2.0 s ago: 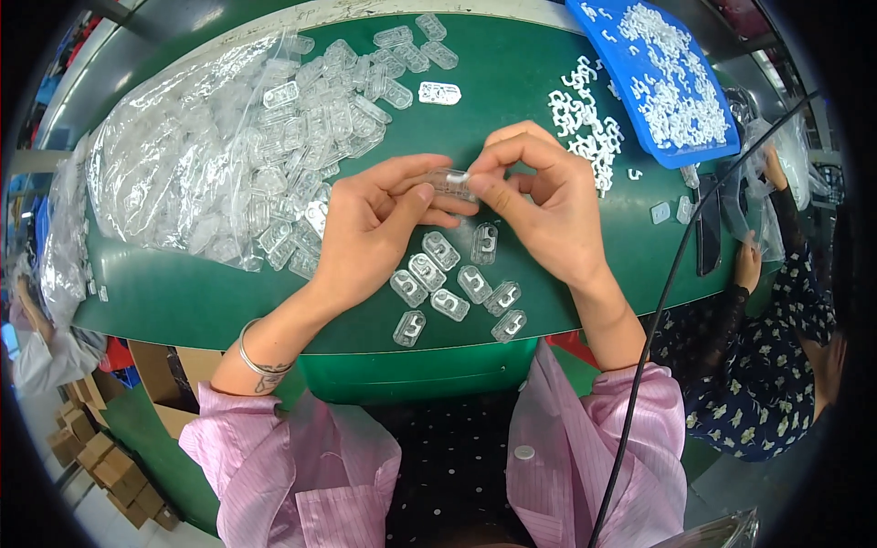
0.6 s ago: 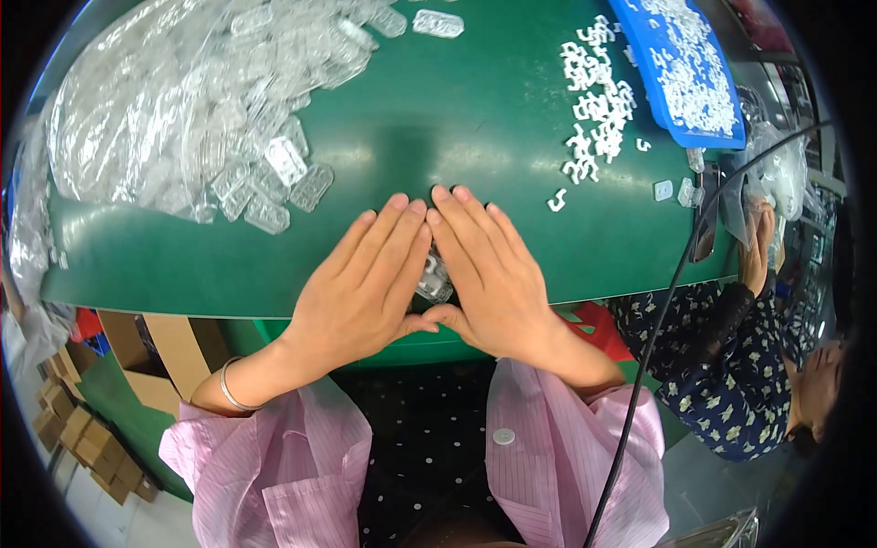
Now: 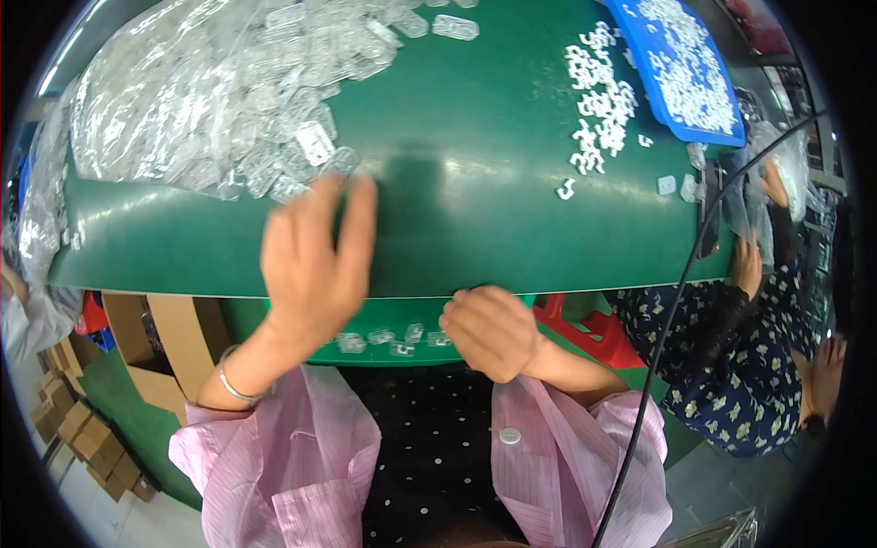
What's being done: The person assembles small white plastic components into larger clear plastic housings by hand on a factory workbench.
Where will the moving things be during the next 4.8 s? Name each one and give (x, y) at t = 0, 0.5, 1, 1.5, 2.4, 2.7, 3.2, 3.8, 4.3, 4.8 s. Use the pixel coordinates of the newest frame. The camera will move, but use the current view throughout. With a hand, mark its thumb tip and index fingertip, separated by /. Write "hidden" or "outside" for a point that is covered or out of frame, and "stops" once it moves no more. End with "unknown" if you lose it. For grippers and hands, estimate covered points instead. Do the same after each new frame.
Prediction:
clear plastic housing: (341, 162) (393, 157) (454, 112) (452, 119) (486, 258) stops
clear plastic housing: hidden hidden hidden hidden hidden (484, 52) (471, 109) (470, 143) (486, 189) (486, 189)
small white plastic hook: (565, 189) (531, 143) (477, 82) (461, 125) (485, 257) stops
small white plastic hook: hidden hidden hidden hidden hidden (573, 66) (477, 112) (472, 139) (487, 184) (487, 184)
left hand: (346, 220)/(356, 179) (391, 171)/(394, 142) (439, 104)/(455, 102) (451, 126)/(461, 119) (453, 43)/(465, 30) (479, 58)/(477, 48) (455, 99)/(473, 86) (454, 129)/(462, 124) (398, 43)/(413, 33) (461, 68)/(482, 33)
right hand: (460, 323)/(448, 318) (566, 192)/(569, 180) (496, 83)/(485, 64) (473, 122)/(476, 109) (581, 98)/(583, 82) (577, 75)/(578, 71) (495, 114)/(495, 106) (491, 120)/(501, 118) (588, 69)/(589, 64) (588, 62)/(585, 62)

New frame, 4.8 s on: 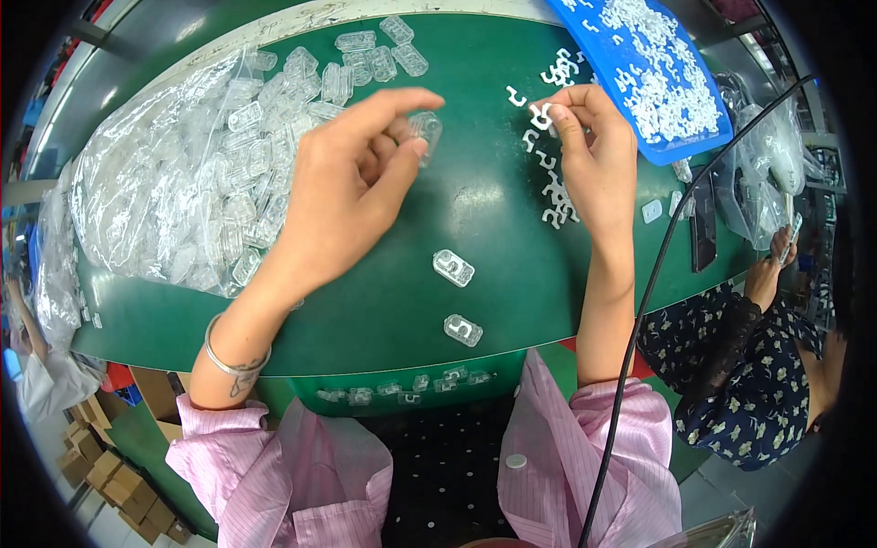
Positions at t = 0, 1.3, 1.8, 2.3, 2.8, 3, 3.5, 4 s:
clear plastic housing: (423, 134) (422, 192) (420, 201) (431, 197) (439, 261) stops
clear plastic housing: hidden hidden hidden hidden hidden hidden (380, 135) (405, 197)
small white plastic hook: (540, 112) (442, 185) (428, 195) (434, 199) (441, 243) (444, 262) stops
small white plastic hook: hidden (516, 96) (516, 96) (516, 96) (516, 96) (515, 99) (452, 132) (370, 186)
left hand: (412, 156)/(426, 115) (422, 206)/(434, 164) (426, 204)/(440, 172) (425, 203)/(434, 183) (436, 238)/(430, 226) (381, 177)/(381, 157) (397, 143)/(369, 134) (408, 209)/(410, 177)
right hand: (549, 107)/(548, 106) (460, 198)/(452, 184) (449, 195)/(444, 187) (446, 204)/(447, 188) (534, 103)/(530, 84) (536, 119)/(527, 109) (519, 117)/(517, 109) (466, 185)/(453, 169)

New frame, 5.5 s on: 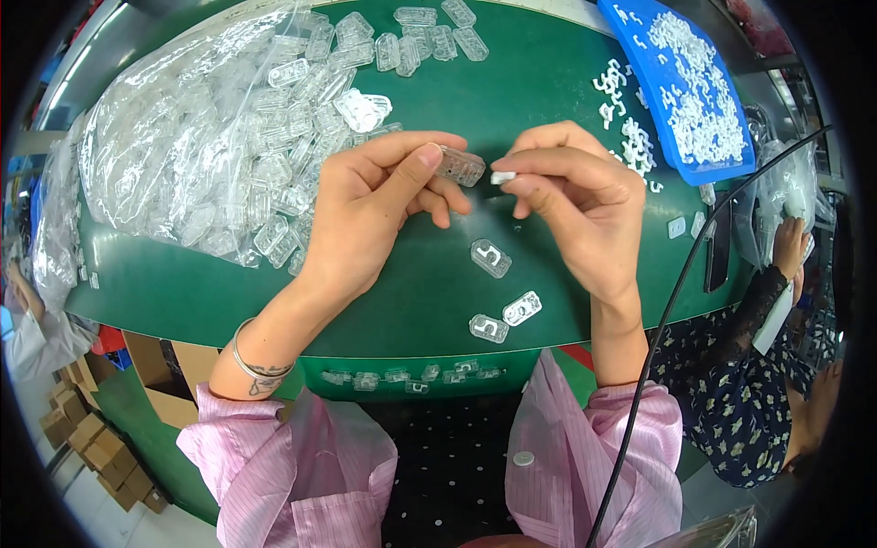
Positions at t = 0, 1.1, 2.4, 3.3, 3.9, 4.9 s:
clear plastic housing: (459, 166) (473, 185) (482, 186) (470, 250) (485, 255) (485, 255)
clear plastic housing: hidden hidden (389, 138) (389, 138) (445, 152) (463, 208)
small white plastic hook: (503, 177) (473, 191) (468, 190) (478, 228) (484, 252) (484, 252)
small white plastic hook: hidden hidden hidden (560, 148) (542, 158) (463, 210)
left hand: (434, 149)/(464, 142) (458, 202)/(476, 162) (461, 199)/(477, 162) (461, 230)/(458, 222) (417, 162)/(433, 129) (472, 221)/(472, 203)
right hand: (512, 181)/(500, 161) (491, 200)/(488, 171) (487, 194)/(492, 174) (563, 152)/(573, 145) (550, 163)/(542, 146) (481, 216)/(494, 213)

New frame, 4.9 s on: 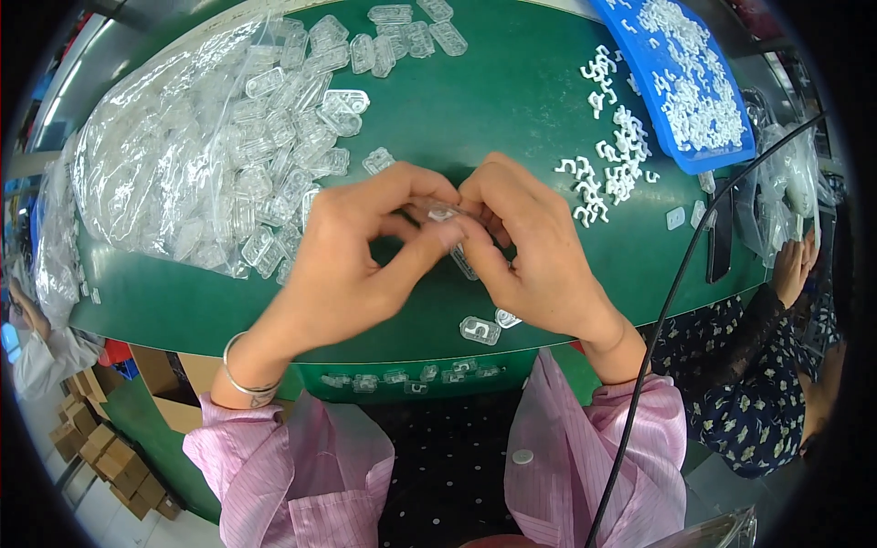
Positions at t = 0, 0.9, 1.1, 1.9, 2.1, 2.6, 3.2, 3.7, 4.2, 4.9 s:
clear plastic housing: (438, 212) (443, 271) stops
clear plastic housing: hidden (364, 117) (376, 144) (456, 189) (461, 197) (411, 236) (417, 290) stops
clear plastic housing: hidden hidden hidden (382, 164) (382, 164) (382, 164) (403, 173) (422, 157) (464, 192) (415, 225)
small white plastic hook: (440, 214) (437, 262) stops
small white plastic hook: hidden (532, 141) (502, 172) (458, 196) (461, 201) (438, 245) (417, 287) stops
small white plastic hook: hidden hidden hidden hidden hidden hidden (493, 170) (491, 168) (472, 202) (437, 218)
left hand: (450, 225)/(450, 205) (346, 116)/(345, 95) (371, 118)/(378, 112) (435, 190)/(461, 169) (444, 205)/(463, 182) (396, 230)/(396, 209) (397, 193)/(385, 168) (409, 163)/(414, 134) (453, 205)/(469, 184) (418, 227)/(418, 207)
right hand: (461, 219)/(474, 215) (548, 143)/(544, 127) (514, 169)/(505, 153) (472, 203)/(483, 194) (463, 205)/(474, 189) (564, 155)/(568, 141) (512, 178)/(507, 165) (501, 181)/(496, 160) (475, 208)/(485, 195) (585, 173)/(596, 168)

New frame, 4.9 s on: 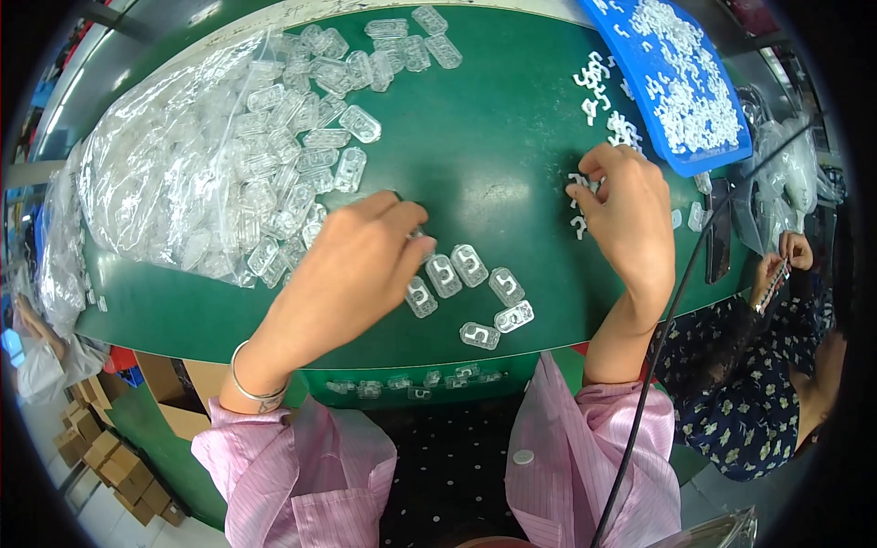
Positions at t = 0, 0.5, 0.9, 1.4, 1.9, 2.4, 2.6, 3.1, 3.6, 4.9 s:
clear plastic housing: (360, 123) (380, 156) (400, 188) (436, 191) (453, 198) (443, 208) (450, 210) (480, 257) (496, 231) (496, 231)
clear plastic housing: hidden hidden hidden hidden hidden hidden hidden hidden (358, 124) (436, 240)
small white plastic hook: (436, 226) (413, 237) (413, 237) (413, 237) (413, 237) (413, 237) (413, 237) (413, 237) (413, 237) hidden
small white plastic hook: hidden (548, 141) (520, 169) (490, 180) (457, 205) (446, 210) (460, 210) (480, 217) (499, 225) (499, 225)
left hand: (418, 235)/(418, 215) (376, 140)/(363, 118) (444, 192)/(432, 167) (426, 173)/(432, 134) (447, 206)/(457, 176) (431, 212)/(442, 190) (449, 222)/(456, 199) (473, 262)/(488, 237) (339, 140)/(348, 116) (427, 236)/(421, 229)
right hand: (580, 178)/(591, 173) (557, 138)/(559, 129) (525, 172)/(517, 152) (498, 187)/(493, 173) (463, 214)/(471, 203) (457, 208)/(464, 198) (464, 216)/(471, 210) (567, 174)/(573, 161) (545, 156)/(532, 140) (500, 208)/(505, 194)

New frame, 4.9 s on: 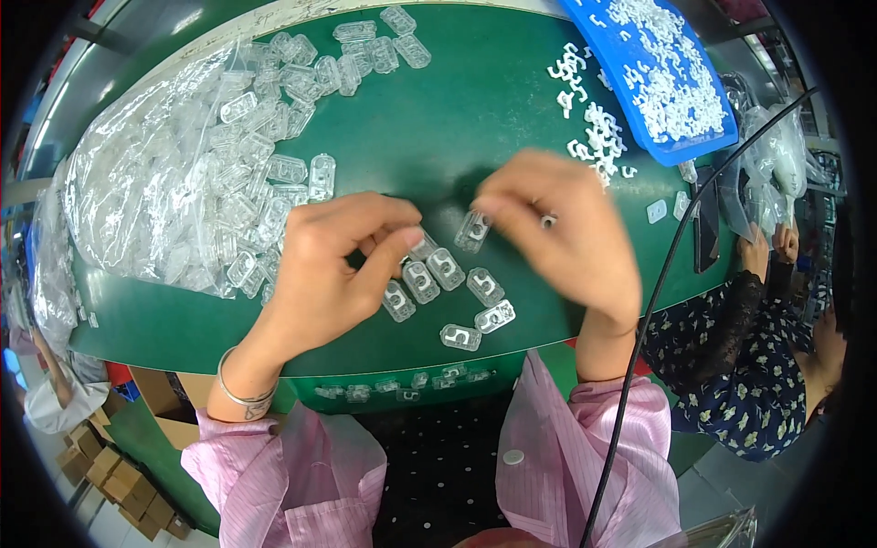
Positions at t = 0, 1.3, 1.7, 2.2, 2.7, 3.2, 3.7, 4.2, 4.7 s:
clear plastic housing: (421, 245) (447, 266) stops
clear plastic housing: hidden (442, 209) (436, 207) (448, 211) (425, 243) (396, 246) stops
clear plastic housing: hidden hidden hidden hidden hidden hidden (350, 152) (430, 203) (410, 180)
small white plastic hook: hidden (471, 182) (444, 219) (448, 214) (422, 227) (394, 241) (394, 241) hidden hidden
small white plastic hook: hidden hidden hidden hidden hidden (543, 147) (553, 144) (493, 183) (500, 167)
left hand: (411, 240)/(405, 233) (428, 210)/(436, 189) (425, 212)/(444, 192) (437, 219)/(438, 196) (419, 221)/(422, 212) (302, 179)/(305, 161) (351, 166)/(344, 137) (431, 207)/(443, 181) (405, 175)/(418, 147)
right hand: (487, 209)/(491, 195) (482, 214)/(475, 191) (464, 216)/(463, 205) (467, 226)/(469, 199) (568, 175)/(565, 155) (559, 147)/(558, 143) (556, 145)/(546, 124) (516, 184)/(483, 157) (512, 166)/(500, 160)

